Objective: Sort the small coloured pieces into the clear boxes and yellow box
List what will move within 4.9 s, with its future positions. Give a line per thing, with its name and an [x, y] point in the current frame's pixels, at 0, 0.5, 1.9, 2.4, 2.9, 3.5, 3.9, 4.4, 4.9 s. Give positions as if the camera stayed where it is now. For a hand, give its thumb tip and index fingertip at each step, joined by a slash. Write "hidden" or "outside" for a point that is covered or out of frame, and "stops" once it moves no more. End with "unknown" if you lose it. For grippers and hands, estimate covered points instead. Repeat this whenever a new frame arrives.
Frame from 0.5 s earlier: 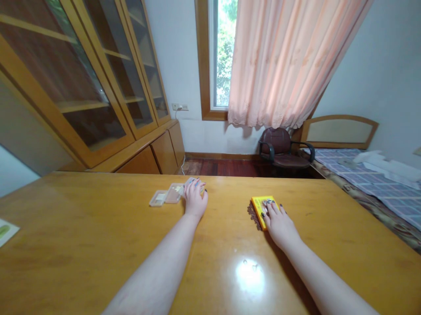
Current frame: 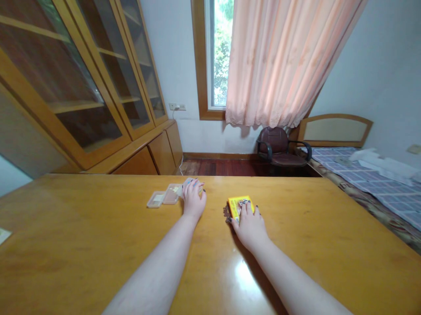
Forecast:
yellow hinged plastic box: [241, 208] [242, 201] [253, 202] [244, 193] [244, 192] [233, 193] [233, 192] [241, 191] [236, 192]
pile of small brown pieces: [228, 214] [225, 221] [224, 216] hidden hidden [219, 211] stops
left hand: [202, 191]/[203, 185] [203, 191]/[205, 185] [230, 227]/[232, 206] [231, 222]/[233, 205] [228, 217]/[230, 202] [219, 203]/[221, 194] [217, 202]/[220, 194] [217, 202]/[217, 191] [216, 198]/[217, 191]
right hand: [233, 219]/[244, 204] [242, 213]/[246, 198] [242, 212]/[255, 198] [237, 196]/[244, 189] [231, 198]/[239, 188] [228, 204]/[226, 190] [228, 201]/[232, 188] [232, 199]/[245, 187] [234, 202]/[240, 187]

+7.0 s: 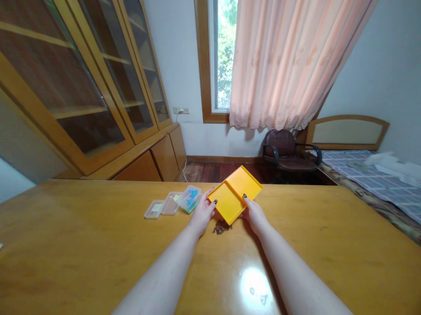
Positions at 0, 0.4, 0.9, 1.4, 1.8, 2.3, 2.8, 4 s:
yellow hinged plastic box: [235, 194] [244, 192] [243, 196] [244, 196] [241, 197] [245, 195] [245, 196] [242, 197]
left hand: [218, 201]/[213, 190] [222, 207]/[219, 195] [223, 217]/[227, 217] [222, 216]/[223, 216] [220, 209]/[222, 210] [218, 208]/[221, 208] [217, 217]/[219, 218] [215, 208]/[218, 210]
right hand: [242, 197]/[238, 196] [256, 194]/[251, 194] [255, 194]/[250, 196] stops

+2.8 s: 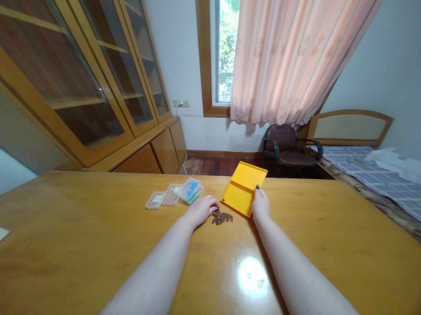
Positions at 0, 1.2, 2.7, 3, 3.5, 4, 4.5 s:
left hand: [216, 208]/[218, 209] [215, 200]/[217, 202] [214, 210]/[217, 210] [215, 205]/[216, 206] [216, 205]/[216, 206] [215, 206]/[216, 206] [215, 198]/[216, 200]

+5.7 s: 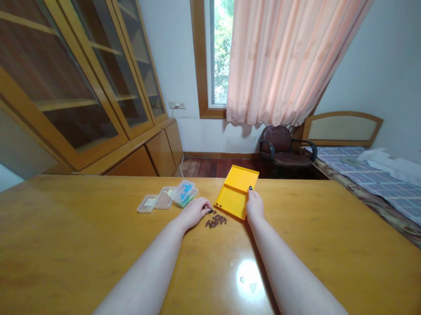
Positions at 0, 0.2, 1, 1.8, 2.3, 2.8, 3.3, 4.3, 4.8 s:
pile of small brown pieces: [216, 220] [216, 220] [216, 220] [216, 220] [216, 220] [216, 220] [218, 218] [211, 205] [212, 205]
left hand: [209, 210]/[210, 210] [207, 201]/[208, 201] [214, 211]/[216, 212] [212, 203]/[215, 203] [215, 210]/[218, 212] [215, 212]/[217, 213] [245, 258]/[242, 226] [233, 229]/[220, 207] [222, 217]/[210, 201]

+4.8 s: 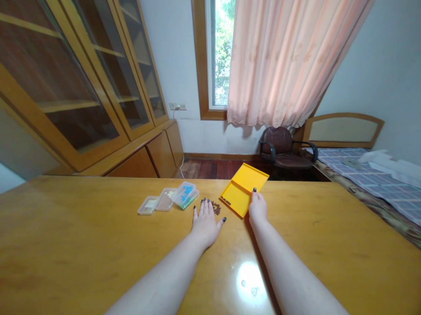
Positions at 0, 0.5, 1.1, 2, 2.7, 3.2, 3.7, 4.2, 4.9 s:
left hand: [223, 219]/[210, 203] [209, 202]/[210, 195] [213, 202]/[216, 199] [212, 201]/[213, 203] [213, 203]/[213, 203] [215, 196]/[217, 196] [212, 202]/[217, 200] [217, 203]/[217, 203] [216, 201]/[216, 201]

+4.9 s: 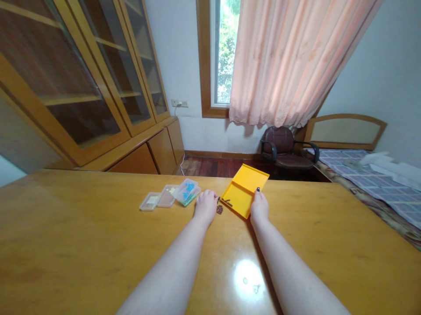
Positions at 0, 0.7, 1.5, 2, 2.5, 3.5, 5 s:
left hand: [217, 198]/[217, 198] [223, 203]/[219, 193] [209, 203]/[212, 199] [212, 205]/[213, 205] [221, 199]/[225, 192] [215, 203]/[219, 202] [219, 198]/[223, 189]

